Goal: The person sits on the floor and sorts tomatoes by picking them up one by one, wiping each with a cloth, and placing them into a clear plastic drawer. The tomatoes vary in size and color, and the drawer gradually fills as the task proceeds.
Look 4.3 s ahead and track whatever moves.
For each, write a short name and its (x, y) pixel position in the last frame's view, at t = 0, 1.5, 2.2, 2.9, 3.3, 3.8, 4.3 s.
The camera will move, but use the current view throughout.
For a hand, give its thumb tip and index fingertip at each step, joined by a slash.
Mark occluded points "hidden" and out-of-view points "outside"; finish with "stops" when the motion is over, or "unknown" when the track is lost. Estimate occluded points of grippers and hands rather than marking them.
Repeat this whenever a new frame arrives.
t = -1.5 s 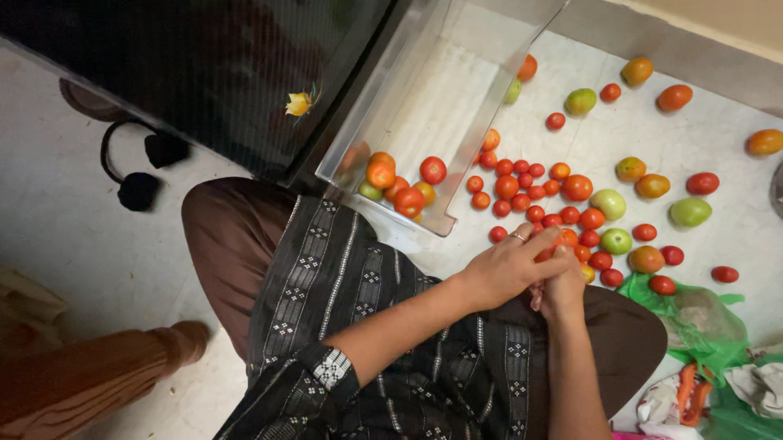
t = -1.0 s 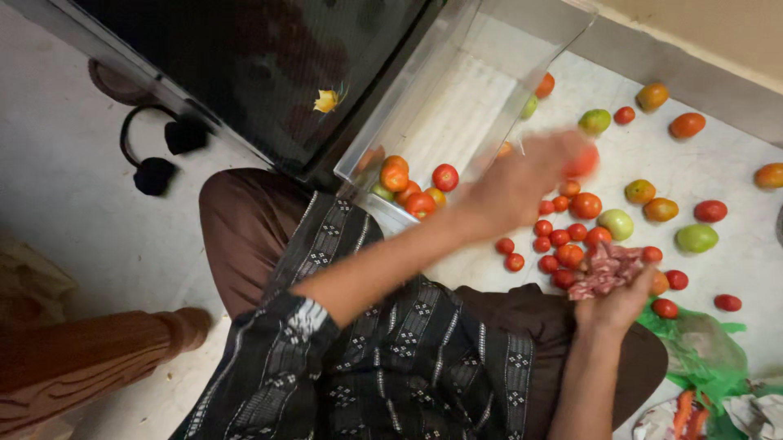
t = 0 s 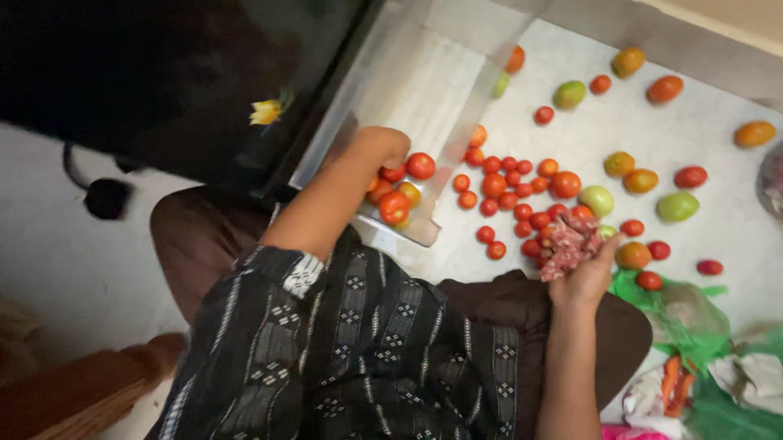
red patterned cloth: (569, 244) (669, 230) (546, 247) (540, 232) (534, 221) (548, 227) (545, 216)
green tomato: (677, 207) (704, 195) (538, 223) (544, 252) (546, 242) (548, 251) (532, 231)
left hand: (390, 163)/(392, 164) (540, 266)/(561, 239) (525, 242)/(530, 207) (538, 267)/(542, 233) (531, 241)/(529, 219) (538, 271)/(557, 220) (529, 250)/(527, 208)
right hand: (622, 237)/(580, 213) (721, 200)/(715, 187) (584, 221)/(565, 216) (561, 231)/(531, 219) (578, 232)/(545, 214) (574, 227)/(545, 215) (560, 221)/(542, 208)

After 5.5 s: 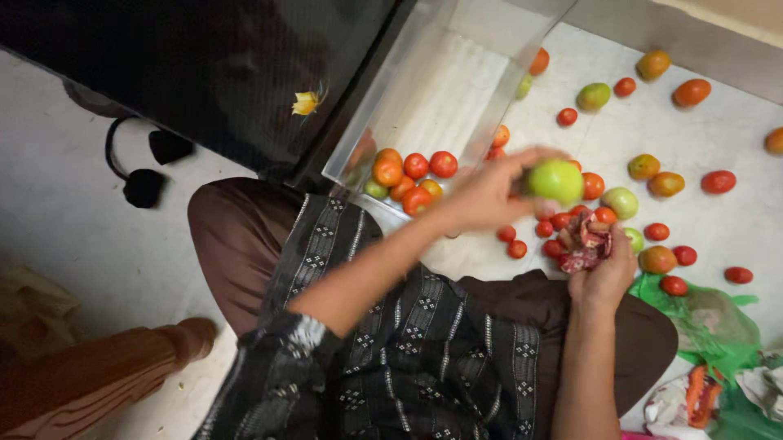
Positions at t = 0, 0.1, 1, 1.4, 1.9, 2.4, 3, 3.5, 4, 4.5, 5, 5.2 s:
red patterned cloth: (585, 242) (578, 244) (562, 250) (560, 246) (570, 243) (580, 240) (578, 249) (529, 222) (539, 232) (547, 223) (552, 216) (549, 225)
green tomato: (554, 182) (511, 147) hidden hidden hidden (412, 144) stops
orange-green tomato: (657, 259) (657, 259) (657, 259) (657, 259) (657, 259) (657, 259) (657, 259) (662, 268) (609, 239) (557, 240) stops
left hand: (551, 210)/(563, 165) (511, 173)/(512, 140) (408, 141)/(414, 133) (411, 143)/(414, 141) (432, 143)/(448, 137) (562, 243)/(563, 218) (550, 240)/(553, 238) (521, 222)/(528, 203) (538, 229)/(546, 204) (532, 223)/(559, 209) (534, 221)/(560, 203) (543, 234)/(560, 213)
right hand: (618, 228)/(602, 226) (611, 225)/(592, 228) (585, 222)/(564, 229) (585, 222)/(563, 230) (594, 234)/(590, 215) (628, 240)/(600, 226) (629, 246)/(601, 217) (663, 260)/(680, 249) (593, 245)/(632, 233) (550, 257)/(586, 229) (547, 258)/(565, 224) (545, 262)/(566, 226)

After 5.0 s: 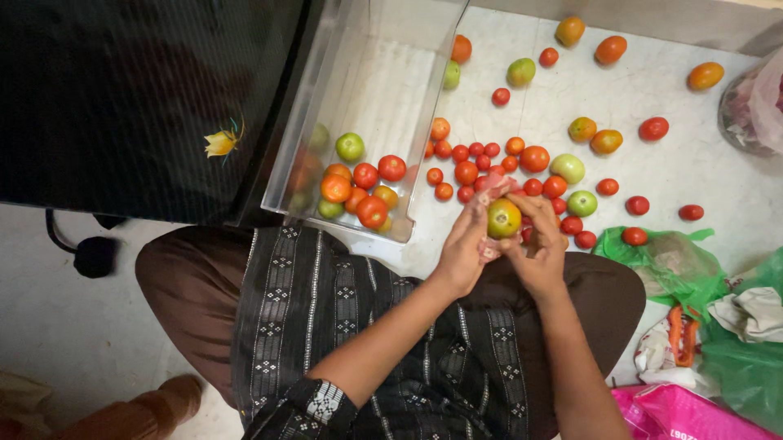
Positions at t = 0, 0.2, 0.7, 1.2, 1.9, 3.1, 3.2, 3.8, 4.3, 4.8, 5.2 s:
red patterned cloth: (493, 196) (494, 205) (495, 205) (496, 204) (492, 204) (480, 223) (468, 224) (469, 207) (465, 214) (472, 222) (477, 218)
orange-green tomato: (503, 218) (506, 222) (505, 222) (504, 222) (502, 226) (574, 188) (609, 184) (656, 191) (638, 182) stops
left hand: (477, 204)/(499, 181) (489, 215)/(503, 191) (489, 215)/(505, 199) (485, 211)/(505, 198) (489, 215)/(500, 191) (469, 210)/(492, 200) (455, 212)/(474, 199) (461, 214)/(471, 192) (456, 207)/(472, 191) (456, 217)/(472, 200) (452, 205)/(478, 191)
right hand: (497, 237)/(509, 200) (496, 242)/(509, 203) (493, 242)/(507, 205) (494, 241)/(508, 206) (500, 243)/(499, 205) (561, 202)/(576, 181) (593, 192)/(617, 178) (635, 186)/(648, 183) (464, 284)/(481, 283) (546, 176)/(550, 176) (567, 163)/(590, 156)

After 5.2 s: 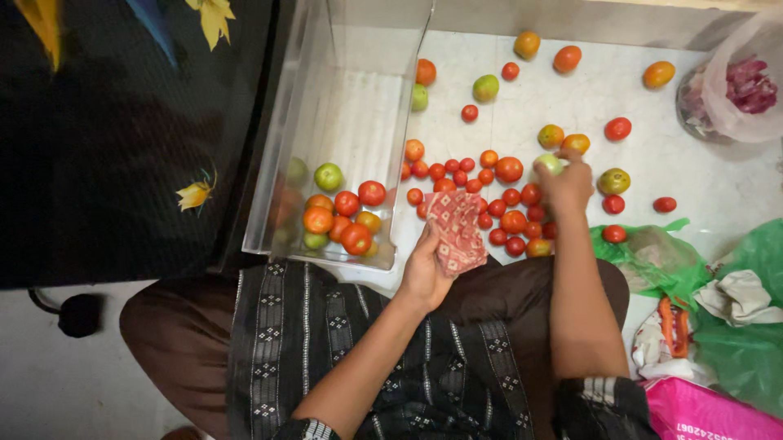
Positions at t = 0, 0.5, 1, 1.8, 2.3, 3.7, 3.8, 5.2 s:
red patterned cloth: (456, 231) (455, 204) (458, 206) (454, 203) (460, 202) (464, 215) (461, 216) (486, 206)
pale green tomato: (548, 165) (459, 228) (457, 238) (451, 232) (459, 233) (472, 238) (470, 239) (475, 229)
left hand: (431, 221)/(455, 204) (442, 218)/(450, 190) (438, 213)/(461, 199) (437, 207)/(461, 202) (442, 207)/(459, 207) (470, 244)/(474, 210) (471, 245)/(475, 208) (466, 229)/(465, 191)
right hand: (537, 166)/(558, 157) (456, 239)/(469, 213) (474, 223)/(463, 225) (480, 215)/(474, 198) (480, 242)/(468, 201) (495, 250)/(478, 210) (492, 251)/(476, 210) (498, 232)/(483, 202)

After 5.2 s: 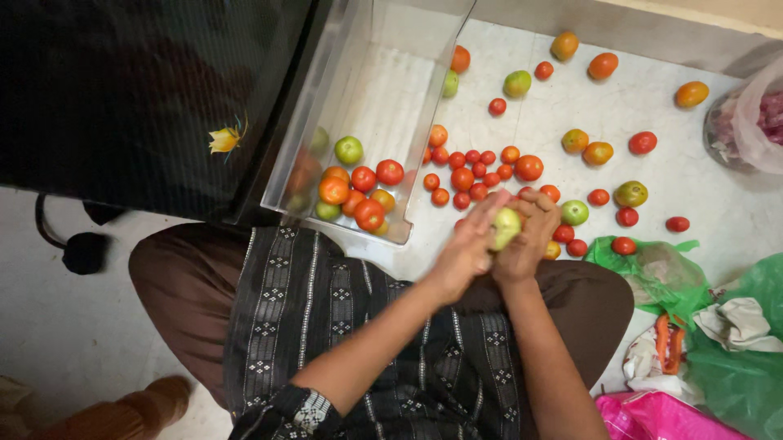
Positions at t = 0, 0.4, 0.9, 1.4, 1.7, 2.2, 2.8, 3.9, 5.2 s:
red patterned cloth: (514, 208) (491, 221) (494, 227) (510, 207) (517, 263) (578, 241) (577, 241) (544, 153) (496, 199)
pale green tomato: (503, 229) (509, 232) (511, 233) (511, 230) (528, 240) (422, 95) (387, 155) (375, 151) (375, 151)
orange-red tomato: (529, 167) (529, 167) (529, 167) (529, 167) (529, 167) (529, 167) (529, 167) (545, 168) (483, 208)
left hand: (489, 228)/(493, 190) (479, 207)/(505, 203) (517, 242)/(513, 207) (517, 237)/(495, 187) (527, 263)/(535, 220) (425, 107)/(418, 81) (389, 149)/(391, 143) (454, 216)/(455, 212) (493, 212)/(492, 177)
right hand: (524, 236)/(510, 203) (537, 218)/(500, 212) (561, 217)/(504, 198) (563, 223)/(509, 206) (569, 214)/(539, 219) (633, 226)/(600, 215) (623, 219)/(597, 222) (535, 167)/(548, 144) (504, 221)/(493, 198)

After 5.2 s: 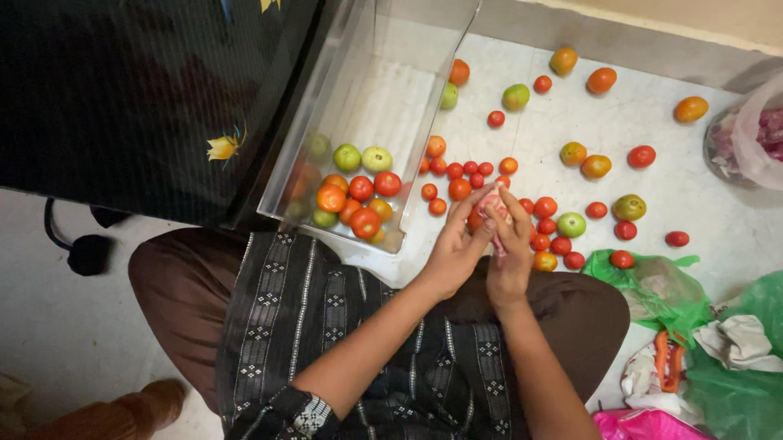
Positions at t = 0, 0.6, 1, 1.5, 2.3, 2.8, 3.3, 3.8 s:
red patterned cloth: (494, 210) (519, 213) (505, 217) (510, 215) (535, 232) (575, 219) (573, 131) (527, 100)
orange-red tomato: (481, 219) (499, 236) (499, 238) (508, 249) (375, 151) (365, 159) (352, 170) (352, 170)
left hand: (492, 223)/(491, 188) (494, 244)/(496, 215) (497, 253)/(499, 221) (496, 251)/(520, 228) (374, 156)/(379, 142) (345, 173)/(362, 152) (395, 201)/(398, 195) (396, 203)/(395, 188)
right hand: (502, 232)/(491, 209) (547, 215)/(533, 195) (533, 223)/(505, 205) (542, 222)/(514, 212) (565, 220)/(547, 209) (624, 213)/(595, 198) (579, 123)/(575, 120) (525, 97)/(522, 90)

